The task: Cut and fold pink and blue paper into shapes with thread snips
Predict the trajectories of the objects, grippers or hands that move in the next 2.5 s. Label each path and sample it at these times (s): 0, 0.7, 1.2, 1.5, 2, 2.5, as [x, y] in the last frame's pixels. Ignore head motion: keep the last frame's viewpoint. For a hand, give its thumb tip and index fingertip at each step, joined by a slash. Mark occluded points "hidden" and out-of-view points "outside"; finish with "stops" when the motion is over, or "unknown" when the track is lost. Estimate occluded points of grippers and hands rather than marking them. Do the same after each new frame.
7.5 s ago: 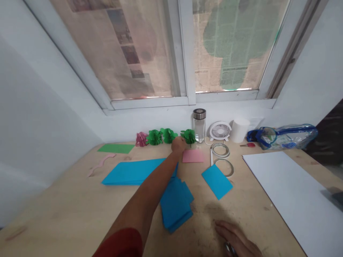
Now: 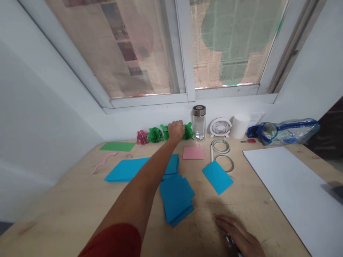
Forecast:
left hand: [183, 126]/[182, 126] [184, 133]/[185, 127] [184, 134]/[184, 127] [183, 134]/[184, 127] [186, 138]/[184, 133] [192, 143]/[190, 141]

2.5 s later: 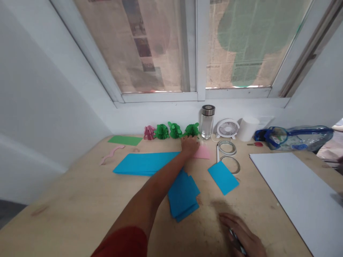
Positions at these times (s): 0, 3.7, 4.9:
thread snips: [236, 240] [239, 235] outside
left hand: [198, 143]/[196, 140] [174, 145]/[174, 142] outside/[102, 244]
right hand: [230, 238]/[220, 222] [231, 237]/[223, 220] outside

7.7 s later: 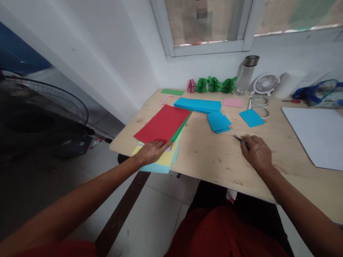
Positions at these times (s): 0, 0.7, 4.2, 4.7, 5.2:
stack of colored paper sheets: [163, 128] [161, 135] [208, 132] [209, 137] [208, 140]
left hand: [162, 149]/[172, 142] [162, 172]/[168, 154] [182, 142]/[177, 142] [181, 146]/[176, 148] [182, 149]/[174, 152]
right hand: [242, 143]/[243, 139] [243, 143]/[241, 141] [253, 148]/[250, 147] [253, 153]/[251, 147] [254, 147]/[252, 144]

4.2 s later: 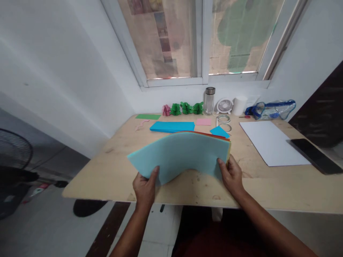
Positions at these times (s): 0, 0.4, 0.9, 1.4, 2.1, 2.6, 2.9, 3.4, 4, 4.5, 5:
stack of colored paper sheets: [181, 153] [184, 158] [182, 161] [228, 151] [283, 110] [272, 143] [271, 147] [270, 145] [270, 138] [272, 136] [270, 136]
left hand: [157, 169]/[153, 169] [157, 173]/[152, 176] [157, 176]/[150, 181] [196, 129]/[201, 129] [254, 93]/[257, 96] [275, 158]/[274, 160] [275, 172]/[273, 173] [272, 178]/[271, 171] [254, 149]/[254, 146] [262, 154]/[268, 148] [276, 152]/[275, 150]

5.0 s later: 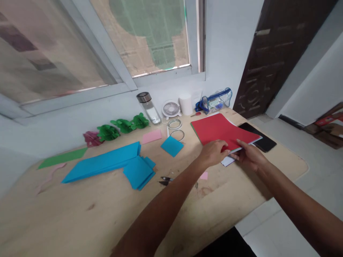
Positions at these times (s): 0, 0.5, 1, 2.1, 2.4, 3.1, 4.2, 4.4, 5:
left hand: [229, 151]/[229, 148] [230, 153]/[228, 148] [230, 153]/[229, 149] [230, 153]/[229, 149] [233, 154]/[229, 148] [224, 149]/[226, 139] [225, 151]/[226, 152] [228, 152]/[227, 152] [230, 153]/[227, 146]
right hand: [234, 141]/[233, 141] [233, 148]/[236, 151] [233, 149]/[235, 153] [235, 148]/[234, 152] [234, 148]/[233, 152] [235, 149]/[235, 154] [229, 149]/[229, 143] [229, 149]/[228, 143] [229, 149]/[228, 150]

